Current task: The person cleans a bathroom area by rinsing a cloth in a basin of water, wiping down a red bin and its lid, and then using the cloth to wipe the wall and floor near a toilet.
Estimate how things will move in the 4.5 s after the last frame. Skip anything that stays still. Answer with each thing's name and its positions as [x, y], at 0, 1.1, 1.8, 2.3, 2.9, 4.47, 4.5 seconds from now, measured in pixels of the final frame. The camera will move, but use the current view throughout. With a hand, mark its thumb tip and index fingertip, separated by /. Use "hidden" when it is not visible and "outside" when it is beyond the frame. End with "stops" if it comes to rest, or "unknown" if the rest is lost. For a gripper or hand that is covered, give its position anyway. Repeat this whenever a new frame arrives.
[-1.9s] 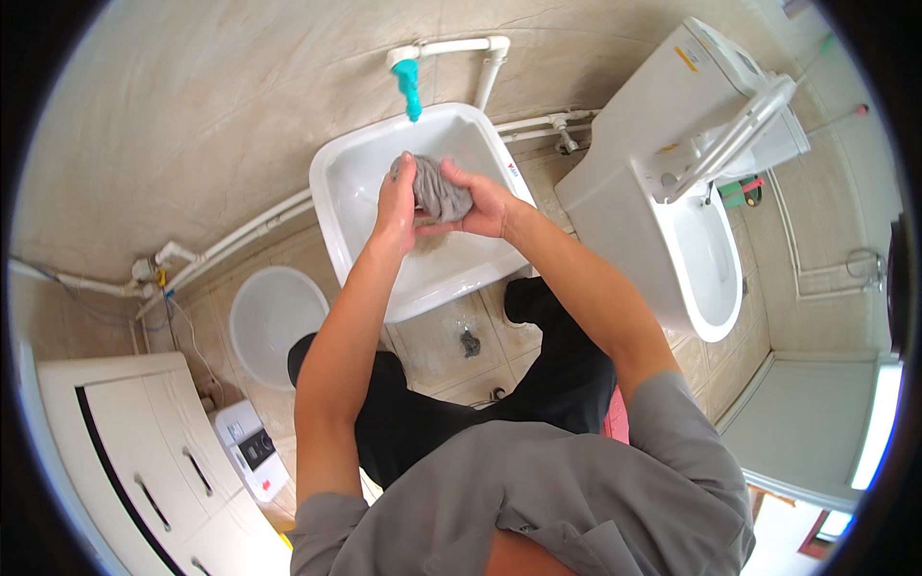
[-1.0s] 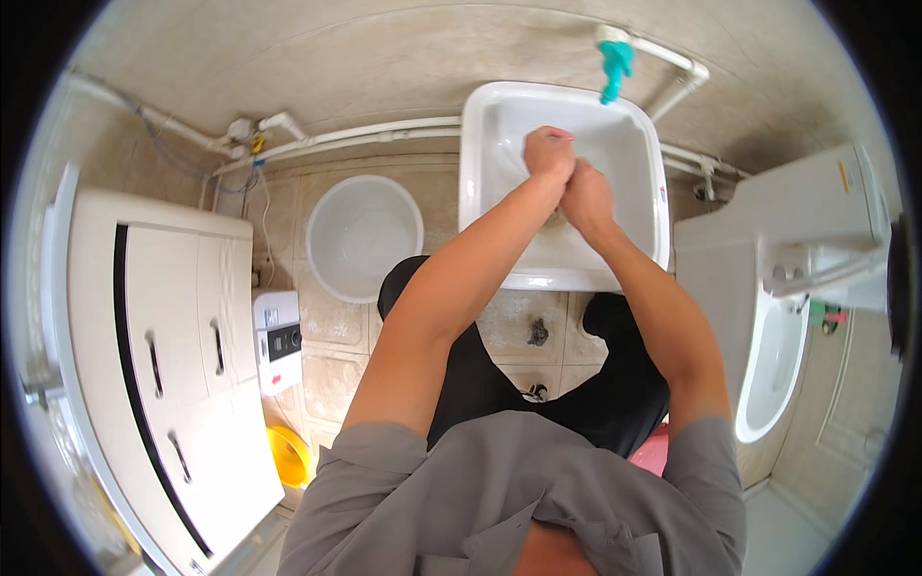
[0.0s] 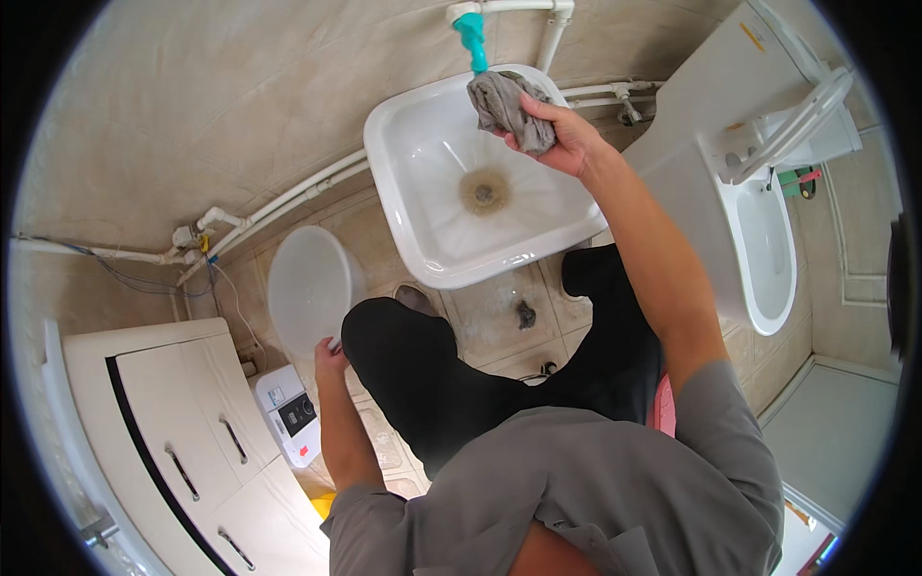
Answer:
gray cloth: [510, 109] [591, 77] [581, 77] [530, 115] [495, 163] [584, 184] [604, 191]
round white plastic basin: [314, 292] [379, 166] [476, 147] [496, 173] stops
left hand: [326, 333]/[337, 331] [319, 246]/[317, 243] [406, 189]/[409, 196] [441, 170]/[423, 170] [488, 115]/[493, 114] [576, 130]/[564, 125] [604, 136]/[590, 130]
right hand: [523, 94]/[499, 94] [618, 61]/[593, 56] [609, 60]/[580, 58] [523, 101]/[516, 100] [475, 186]/[484, 179] [641, 187]/[618, 179] [661, 203]/[637, 189]

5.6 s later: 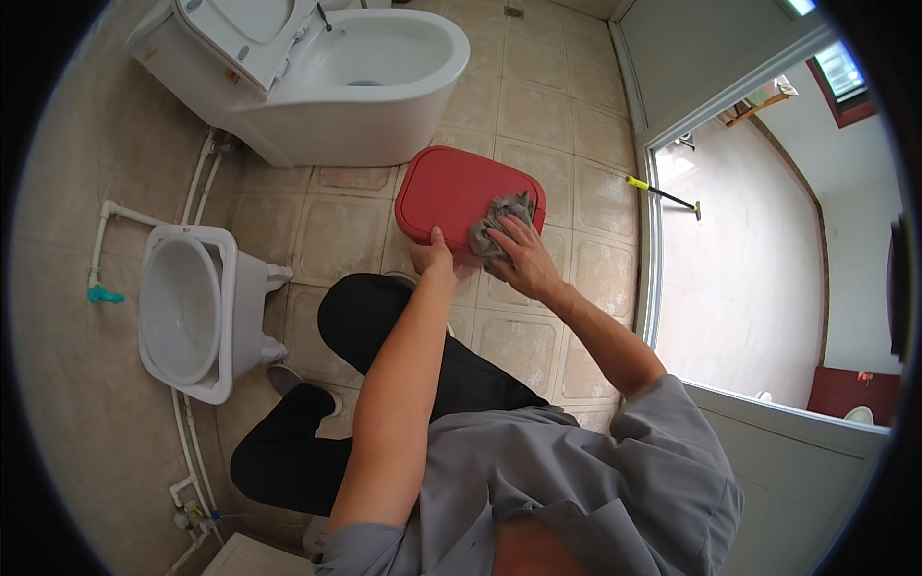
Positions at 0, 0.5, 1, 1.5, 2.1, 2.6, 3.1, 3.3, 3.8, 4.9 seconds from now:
gray cloth: [500, 223] [448, 179] [427, 146] [532, 196] [427, 179] [457, 162] [508, 174] [446, 145] [458, 218] [540, 240]
red lidded trash bin: [467, 202] [462, 206] [469, 199] [474, 203] [486, 210] [494, 222] [495, 224] [492, 215] [504, 207] [483, 225]
left hand: [436, 226]/[431, 234] [431, 228]/[425, 229] [438, 219]/[428, 221] [439, 216]/[420, 213] [448, 215]/[427, 201] [456, 220]/[439, 210] [458, 221]/[442, 211] [463, 226]/[445, 220] [410, 227]/[405, 230] [424, 211]/[423, 223]
right hand: [497, 263]/[493, 231] [456, 205]/[447, 183] [420, 169]/[418, 144] [535, 203]/[538, 181] [446, 204]/[426, 193] [452, 151]/[456, 151] [506, 172]/[517, 159] [450, 156]/[446, 137] [479, 258]/[459, 244] [495, 273]/[517, 252]

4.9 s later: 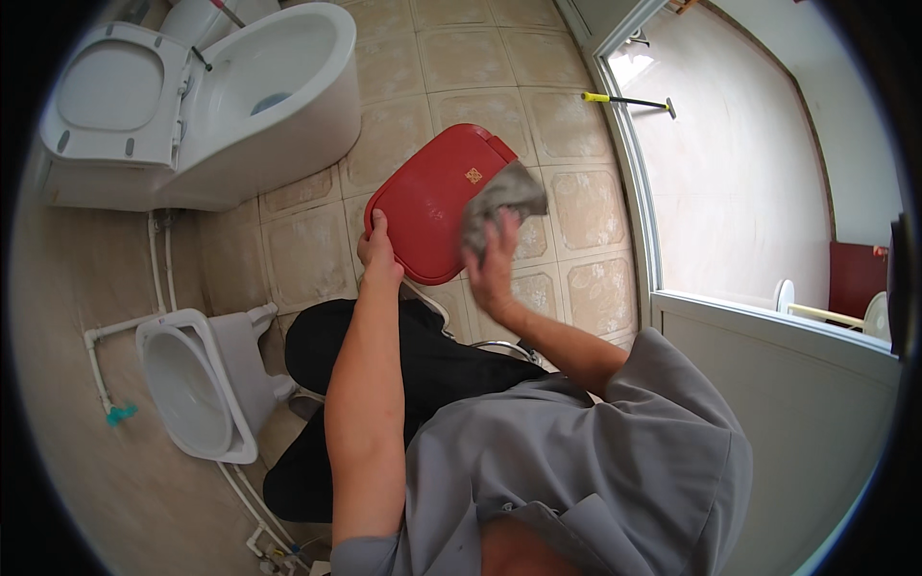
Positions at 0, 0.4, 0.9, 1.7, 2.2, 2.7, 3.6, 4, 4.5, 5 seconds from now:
gray cloth: [503, 202] [518, 147] [492, 177] [487, 234] [481, 219] [467, 204] [476, 252] [417, 299] [434, 160] [432, 160]
red lidded trash bin: [439, 202] [458, 189] [433, 192] [405, 230] [405, 227] [401, 228] [408, 230] [380, 212] [385, 207] [378, 211]
left hand: [374, 209]/[381, 217] [417, 210]/[410, 229] [394, 212]/[382, 233] [457, 248]/[431, 208] [447, 252]/[428, 209] [405, 243]/[359, 204] [389, 215]/[328, 190] [389, 217]/[348, 191] [403, 219]/[364, 187] [326, 267]/[323, 276]
right hand: [465, 251]/[481, 223] [512, 148]/[531, 133] [482, 168]/[486, 164] [473, 240]/[479, 226] [478, 206]/[477, 194] [458, 205]/[455, 189] [461, 235]/[472, 219] [428, 258]/[427, 266] [397, 131]/[403, 128] [388, 125]/[393, 124]

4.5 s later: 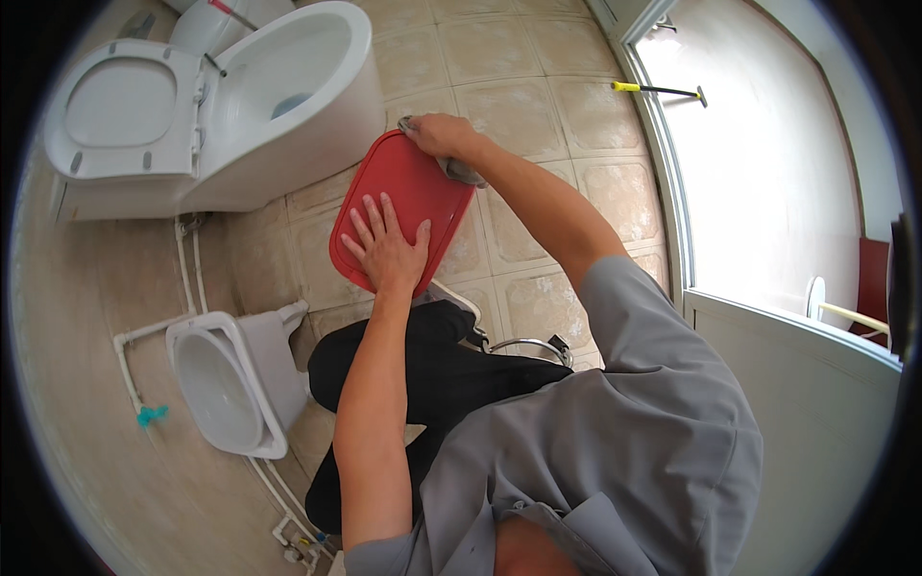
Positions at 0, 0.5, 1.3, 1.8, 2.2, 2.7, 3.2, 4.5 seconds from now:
gray cloth: [449, 161] [447, 162] [463, 150] [395, 165] [418, 168] [431, 177] [438, 175] [412, 146]
red lidded trash bin: [402, 213] [395, 218] [400, 215] [388, 227] [389, 223] [388, 227] [392, 222] [379, 210]
left hand: [421, 224]/[379, 194] [346, 276]/[344, 285] [367, 273]/[369, 284] [328, 250]/[365, 270] [369, 255]/[365, 273] [370, 261]/[363, 279] [370, 261]/[362, 272] [380, 245]/[310, 236]
right hand: [409, 134]/[414, 130] [399, 129]/[404, 127] [408, 127]/[413, 130] [388, 182]/[391, 155] [401, 229]/[398, 196] [402, 258]/[397, 225] [404, 258]/[397, 225] [361, 167]/[359, 142]

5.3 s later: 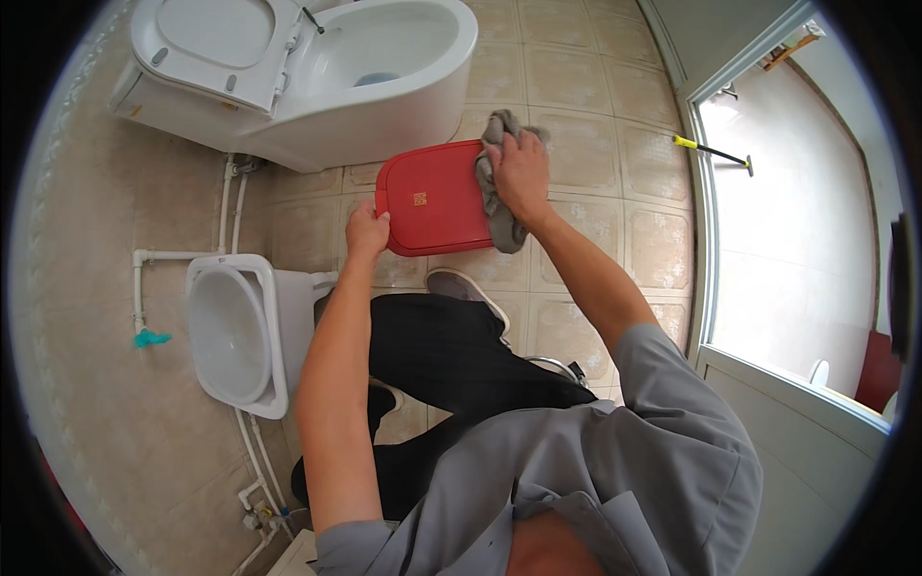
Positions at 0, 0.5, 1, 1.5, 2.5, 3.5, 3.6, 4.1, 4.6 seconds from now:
gray cloth: [500, 180] [442, 208] [521, 194] [438, 187] [441, 189] [419, 204] [424, 188] [422, 206] [433, 229]
red lidded trash bin: [439, 199] [484, 195] [468, 187] [445, 210] [481, 213] [490, 237] [484, 236] [478, 239] [495, 237]
left hand: [388, 212]/[359, 190] [391, 198]/[407, 216] [407, 209]/[400, 196] [380, 214]/[371, 205] [439, 256]/[414, 218] [452, 271]/[433, 228] [452, 268]/[427, 218] [434, 279]/[418, 230] [443, 281]/[431, 247]
right hand: [490, 147]/[506, 138] [423, 251]/[421, 223] [536, 147]/[550, 145] [450, 136]/[462, 142] [428, 207]/[438, 190] [412, 201]/[417, 200] [411, 178]/[412, 185] [414, 204]/[429, 199] [433, 236]/[439, 226]

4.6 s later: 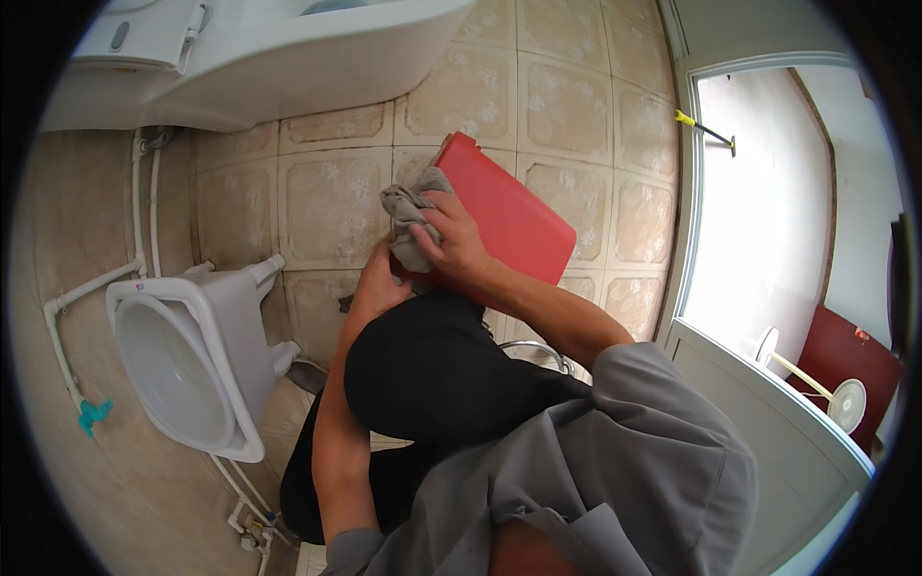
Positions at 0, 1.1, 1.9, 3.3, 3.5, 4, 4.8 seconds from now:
gray cloth: [412, 217] [570, 239] [524, 164] [558, 211] [559, 190] [512, 170] [433, 191]
red lidded trash bin: [490, 223] [495, 229] [475, 203] [491, 234] [489, 213] [446, 210] [441, 207]
left hand: [422, 276]/[402, 232] [431, 259]/[411, 213] [425, 246]/[392, 208] [428, 264]/[412, 218] [412, 254]/[392, 206] [373, 218]/[353, 200] [380, 223]/[347, 175]
right hand: [413, 227]/[421, 213] [552, 253]/[570, 233] [513, 180]/[536, 160] [547, 201]/[552, 216] [544, 186]/[543, 191] [518, 201]/[533, 170] [438, 229]/[453, 190]

